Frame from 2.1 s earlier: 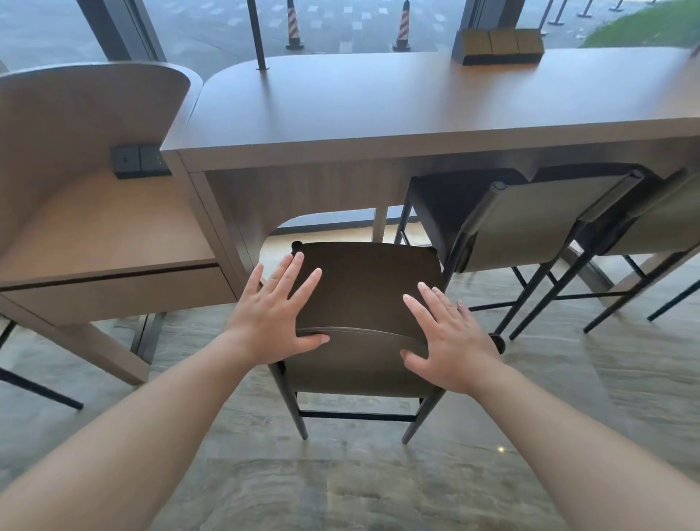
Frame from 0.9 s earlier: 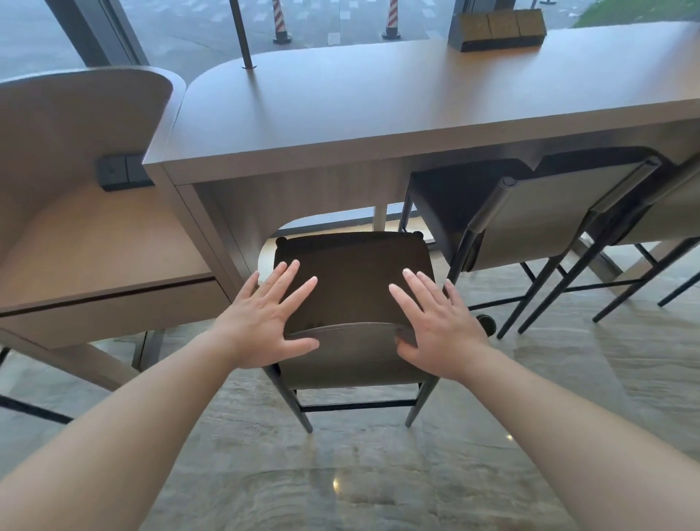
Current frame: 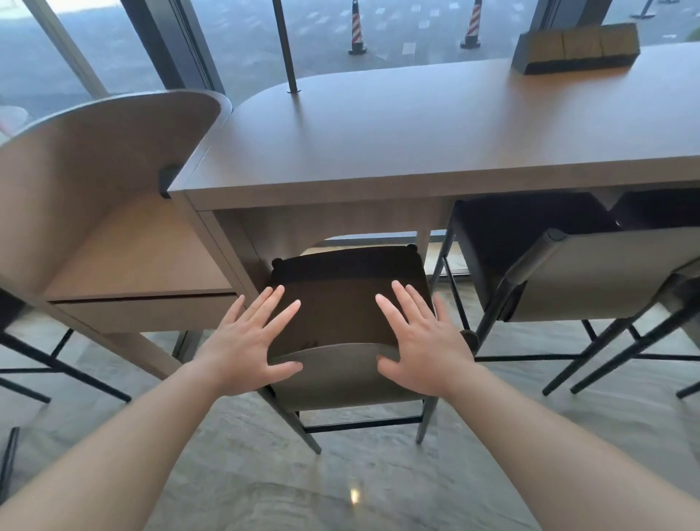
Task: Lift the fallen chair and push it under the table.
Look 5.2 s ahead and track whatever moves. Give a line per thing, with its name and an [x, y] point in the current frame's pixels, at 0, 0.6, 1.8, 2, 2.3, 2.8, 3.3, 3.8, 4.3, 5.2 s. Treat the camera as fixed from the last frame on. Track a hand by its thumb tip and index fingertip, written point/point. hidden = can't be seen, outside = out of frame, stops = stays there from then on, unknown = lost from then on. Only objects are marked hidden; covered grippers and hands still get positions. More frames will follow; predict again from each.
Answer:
brown bar chair with black legs: [350, 339] [359, 331] [351, 306] [349, 307] [345, 304] [340, 285] [351, 283] [359, 281] [353, 278] [342, 268]
left hand: [301, 360]/[296, 298] [321, 343]/[316, 282] [309, 298]/[310, 246] [307, 296]/[309, 248] [304, 299]/[306, 251] [301, 287]/[297, 241] [312, 307]/[314, 253] [323, 287]/[319, 231] [316, 277]/[318, 225] [315, 269]/[311, 218]
right hand: [377, 355]/[379, 292] [396, 354]/[399, 292] [376, 337]/[385, 287] [374, 338]/[385, 290] [373, 331]/[382, 284] [366, 303]/[375, 253] [376, 296]/[390, 243] [384, 293]/[401, 239] [374, 291]/[388, 241] [377, 276]/[381, 229]

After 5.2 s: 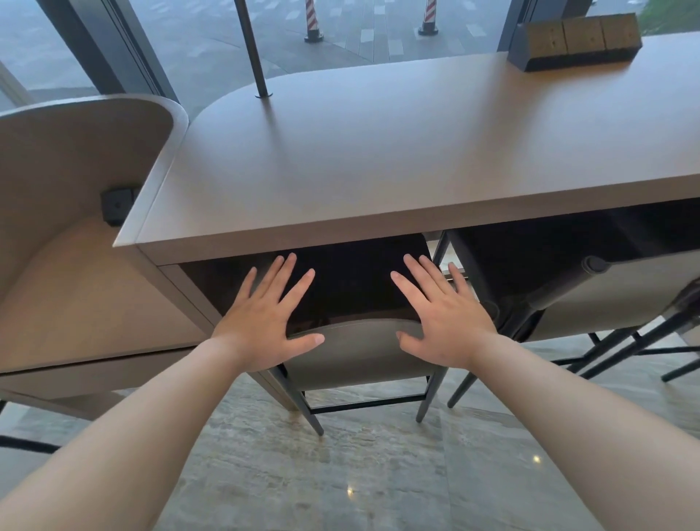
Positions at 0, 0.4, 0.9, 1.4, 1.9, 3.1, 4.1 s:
brown bar chair with black legs: [354, 324] [360, 323] [357, 319] [362, 317] [370, 309] [459, 484] hidden
left hand: [323, 334]/[312, 268] [326, 335]/[319, 269] [325, 326]/[319, 263] [324, 332]/[325, 268] [332, 313]/[330, 260] outside/[50, 512] unknown
right hand: [398, 331]/[397, 271] [400, 330]/[402, 266] [399, 325]/[402, 266] [398, 311]/[410, 261] [410, 300]/[421, 249] outside/[280, 405] unknown

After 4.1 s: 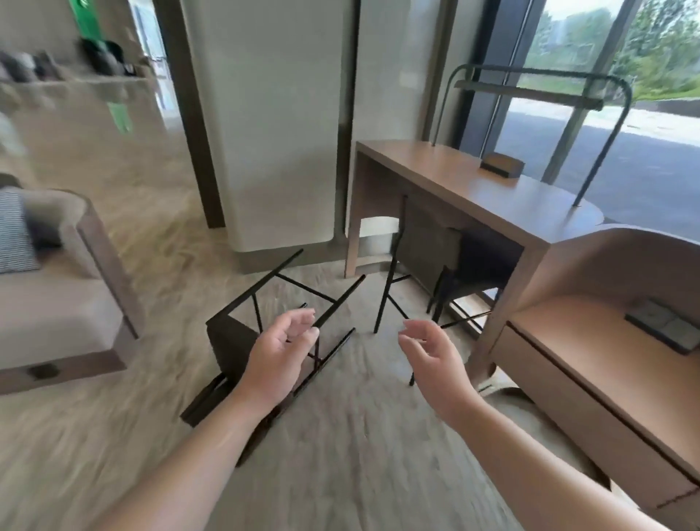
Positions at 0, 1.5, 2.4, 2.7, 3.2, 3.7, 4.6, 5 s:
brown bar chair with black legs: [257, 350] [257, 350] [257, 350] [257, 350] [257, 350] [261, 387] [263, 385] [263, 380]
left hand: [315, 332]/[319, 315] [154, 217]/[162, 218] [127, 236]/[133, 235] [166, 287]/[172, 288] [213, 388]/[216, 389] [205, 441]/[219, 417] [201, 432]/[220, 417] [200, 429]/[217, 415]
right hand: [401, 337]/[401, 326] [216, 229]/[212, 227] [156, 252]/[157, 250] [186, 305]/[188, 302] [225, 403]/[227, 402] [218, 443]/[228, 433] [213, 448]/[229, 426] [220, 444]/[228, 419]

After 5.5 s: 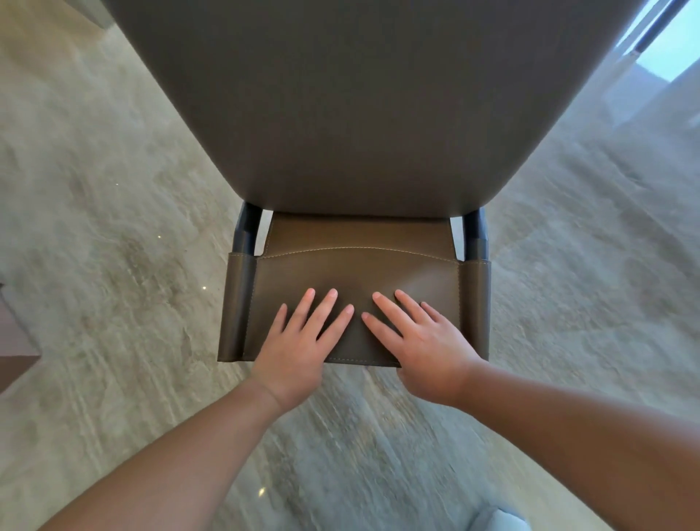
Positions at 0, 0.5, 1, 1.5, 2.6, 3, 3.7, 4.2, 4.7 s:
brown bar chair with black legs: [363, 175] outside outside outside outside outside outside outside outside
left hand: [299, 362]/[340, 310] [199, 73]/outside unknown
right hand: [396, 357]/[365, 308] [463, 20]/outside unknown

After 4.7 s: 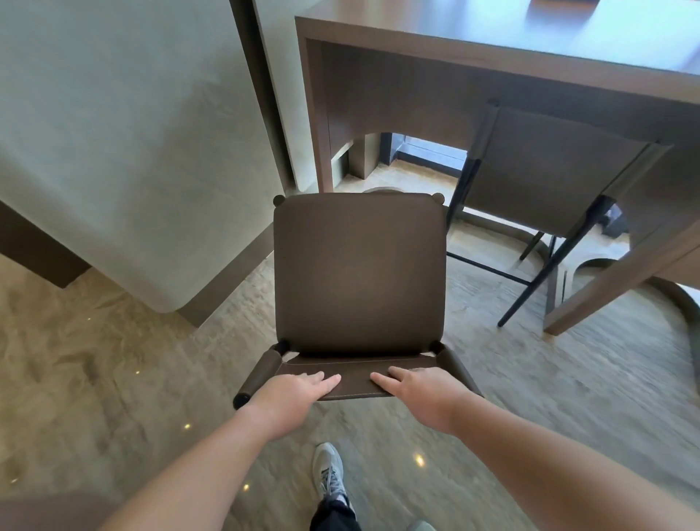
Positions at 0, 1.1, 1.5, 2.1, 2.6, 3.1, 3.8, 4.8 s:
brown bar chair with black legs: [360, 290] [357, 256] [350, 219] [342, 200] [345, 195] [353, 180] [368, 161] [370, 148]
left hand: [289, 394]/[340, 365] [317, 340]/[341, 305] [329, 290]/[337, 248] [315, 229]/[315, 191] [320, 214]/[322, 194] [324, 195]/[315, 188] [331, 182]/[324, 165] [328, 161]/[333, 149]
right hand: [416, 391]/[371, 368] [402, 335]/[382, 305] [385, 262]/[392, 220] [368, 226]/[380, 202] [373, 212]/[385, 200] [372, 180]/[389, 183] [374, 169]/[388, 167] [376, 163]/[393, 165]

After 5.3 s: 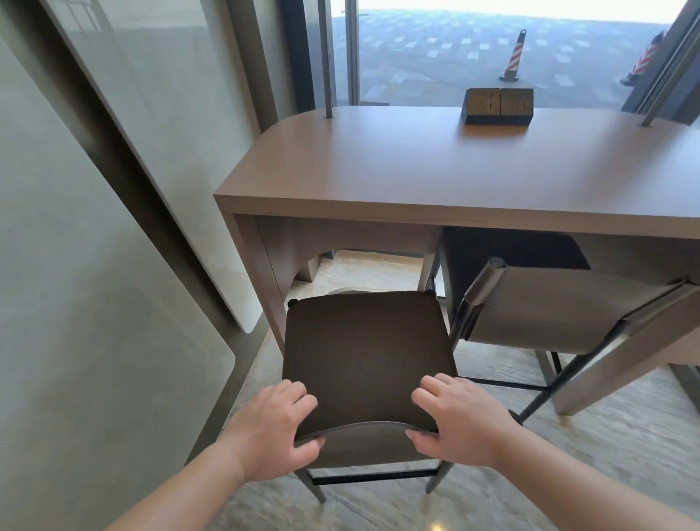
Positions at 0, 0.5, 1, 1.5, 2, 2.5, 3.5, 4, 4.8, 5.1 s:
brown bar chair with black legs: [366, 389] [353, 382] [391, 373] [408, 368] [408, 365] [387, 361] [368, 351] [362, 342] [388, 331] [392, 321]
left hand: [320, 444]/[306, 423] [311, 443]/[302, 414] [332, 430]/[320, 393] [356, 419]/[349, 371] [365, 409]/[361, 361] [335, 398]/[335, 353] [325, 375]/[317, 334] [330, 376]/[318, 329] [351, 365]/[343, 310] [348, 343]/[342, 293]
right hand: [407, 431]/[426, 412] [396, 419]/[408, 393] [416, 409]/[414, 369] [442, 400]/[439, 354] [448, 397]/[444, 352] [413, 396]/[415, 355] [400, 383]/[403, 349] [395, 362]/[394, 327] [422, 352]/[422, 315] [419, 340]/[424, 307]

